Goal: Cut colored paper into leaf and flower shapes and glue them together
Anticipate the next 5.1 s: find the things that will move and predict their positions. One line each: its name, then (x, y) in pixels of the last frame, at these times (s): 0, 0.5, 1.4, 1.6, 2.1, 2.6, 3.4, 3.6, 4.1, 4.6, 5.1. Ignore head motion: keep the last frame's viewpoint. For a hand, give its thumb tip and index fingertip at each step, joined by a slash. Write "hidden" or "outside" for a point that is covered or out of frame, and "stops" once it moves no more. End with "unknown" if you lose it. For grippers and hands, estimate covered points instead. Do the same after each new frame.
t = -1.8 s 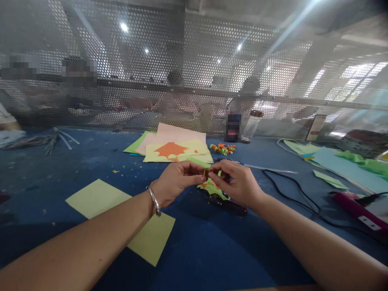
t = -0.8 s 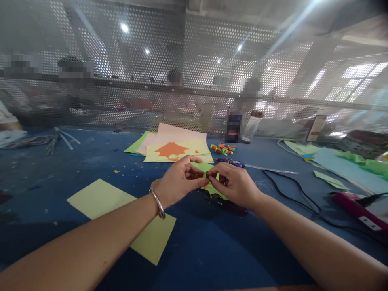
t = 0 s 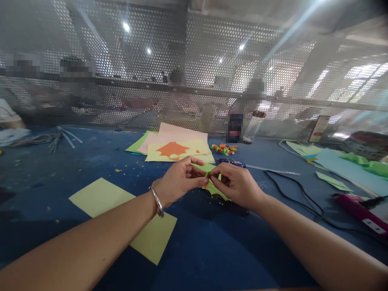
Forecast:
small green and orange folded paper piece: (208, 175) (204, 173) (194, 164) (194, 164) (194, 164) (201, 168) (196, 168) stops
blue hot glue gun: (238, 165) (238, 165) (236, 165) (240, 154) (267, 136) (280, 131) (229, 161) stops
left hand: (212, 181)/(204, 166) (205, 174)/(200, 171) (193, 164)/(187, 158) (193, 163)/(187, 161) (192, 164)/(189, 164) (195, 166)/(196, 166) (194, 166)/(193, 166) stops
right hand: (213, 178)/(213, 181) (211, 181)/(208, 181) (238, 169)/(243, 172) (241, 159)/(244, 161) (270, 132)/(263, 137) (278, 132)/(273, 135) (226, 172)/(228, 173) (226, 173)/(231, 175) (225, 174)/(237, 178) stops

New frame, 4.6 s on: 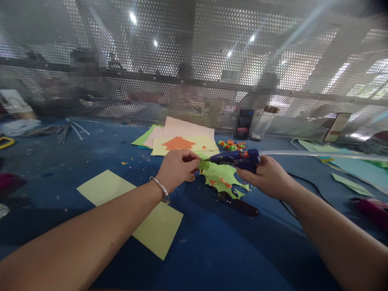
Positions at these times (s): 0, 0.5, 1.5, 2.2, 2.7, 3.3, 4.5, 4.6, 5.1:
small green and orange folded paper piece: (204, 164) (204, 165) (206, 165) (211, 165) (216, 167) (219, 172) stops
blue hot glue gun: (241, 158) (240, 159) (244, 154) (246, 164) (248, 161) stops
left hand: (202, 162)/(201, 163) (202, 162)/(201, 163) (203, 164)/(202, 164) (205, 164)/(205, 164) (213, 167)/(214, 166) (223, 174)/(216, 177) (219, 173)/(213, 180) (218, 173)/(212, 181) (221, 172)/(213, 175)
right hand: (237, 170)/(251, 177) (237, 171)/(250, 178) (238, 166)/(247, 172) (245, 159)/(256, 168) (221, 172)/(224, 178) (224, 171)/(226, 182) (220, 174)/(223, 181) stops

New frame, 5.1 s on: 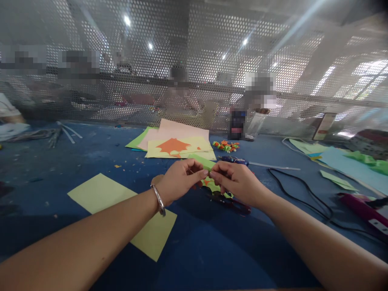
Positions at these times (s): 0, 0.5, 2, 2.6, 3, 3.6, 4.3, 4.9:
small green and orange folded paper piece: (208, 173) (207, 173) (207, 173) (207, 173) (207, 173) (208, 173) (209, 174) (195, 199)
left hand: (212, 173)/(205, 176) (211, 170)/(205, 174) (210, 165)/(207, 172) (209, 166)/(206, 171) (211, 166)/(208, 172) (211, 169)/(208, 171) (207, 166)/(204, 172) (180, 150)/(169, 160)
right hand: (210, 175)/(214, 182) (210, 176)/(214, 183) (209, 178)/(209, 178) (210, 176)/(209, 176) (211, 176)/(209, 175) (210, 176)/(209, 175) (214, 176)/(214, 179) (210, 194)/(210, 196)

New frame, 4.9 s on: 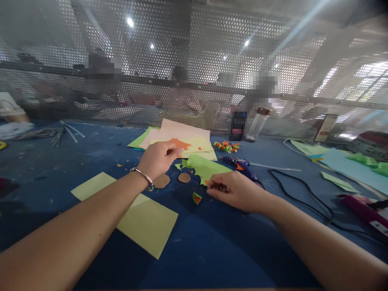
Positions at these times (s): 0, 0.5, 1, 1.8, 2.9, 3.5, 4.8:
dark thread snips: (233, 204) (233, 204) (222, 198) (224, 194) (223, 171) (215, 166) (212, 169)
long pale yellow paper strip: (125, 210) (125, 210) (125, 211) (161, 202) (152, 201) (154, 198) (150, 211)
left hand: (183, 150)/(171, 160) (175, 157)/(173, 161) (161, 223)/(174, 208) (204, 185)/(197, 185) (200, 177)/(197, 171) (197, 167)/(197, 164) (199, 168)/(195, 168)
right hand: (211, 193)/(212, 195) (222, 201)/(227, 200) (231, 204)/(233, 202) (225, 192)/(224, 192) (213, 163)/(222, 167) (209, 168)/(213, 167) (208, 175)/(212, 171)

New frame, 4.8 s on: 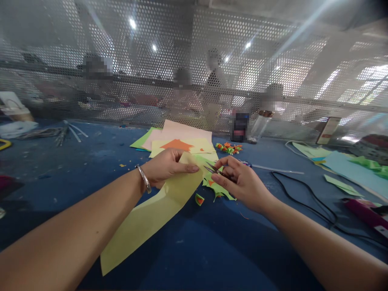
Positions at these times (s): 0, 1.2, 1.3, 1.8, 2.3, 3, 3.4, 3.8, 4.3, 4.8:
long pale yellow paper strip: (155, 212) (155, 212) (156, 212) (155, 213) (155, 214) (155, 215) (156, 216) (155, 217) (155, 218) (155, 221)
left hand: (203, 169)/(198, 169) (205, 171)/(199, 171) (205, 171)/(199, 171) (206, 169)/(202, 172) (207, 172)/(200, 175) (208, 173)/(203, 175) (208, 175)/(203, 177) (208, 175)/(206, 176) (210, 177)/(208, 178) (211, 179)/(207, 180)
right hand: (211, 176)/(215, 172) (211, 176)/(216, 176) (212, 176)/(216, 177) (212, 175)/(221, 182) (212, 176)/(222, 183) (212, 177)/(222, 184) stops

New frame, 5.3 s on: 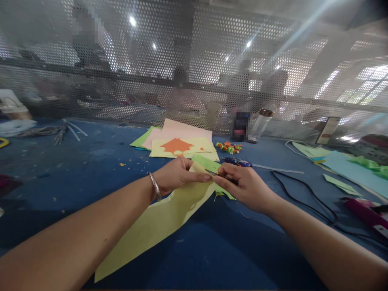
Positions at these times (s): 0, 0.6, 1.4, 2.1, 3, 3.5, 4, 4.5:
left hand: (214, 178)/(210, 181) (212, 173)/(210, 179) (212, 175)/(213, 179) (213, 177)/(213, 182) (214, 179)/(214, 186) (213, 180)/(208, 189) (212, 179)/(211, 184) (212, 180)/(211, 186)

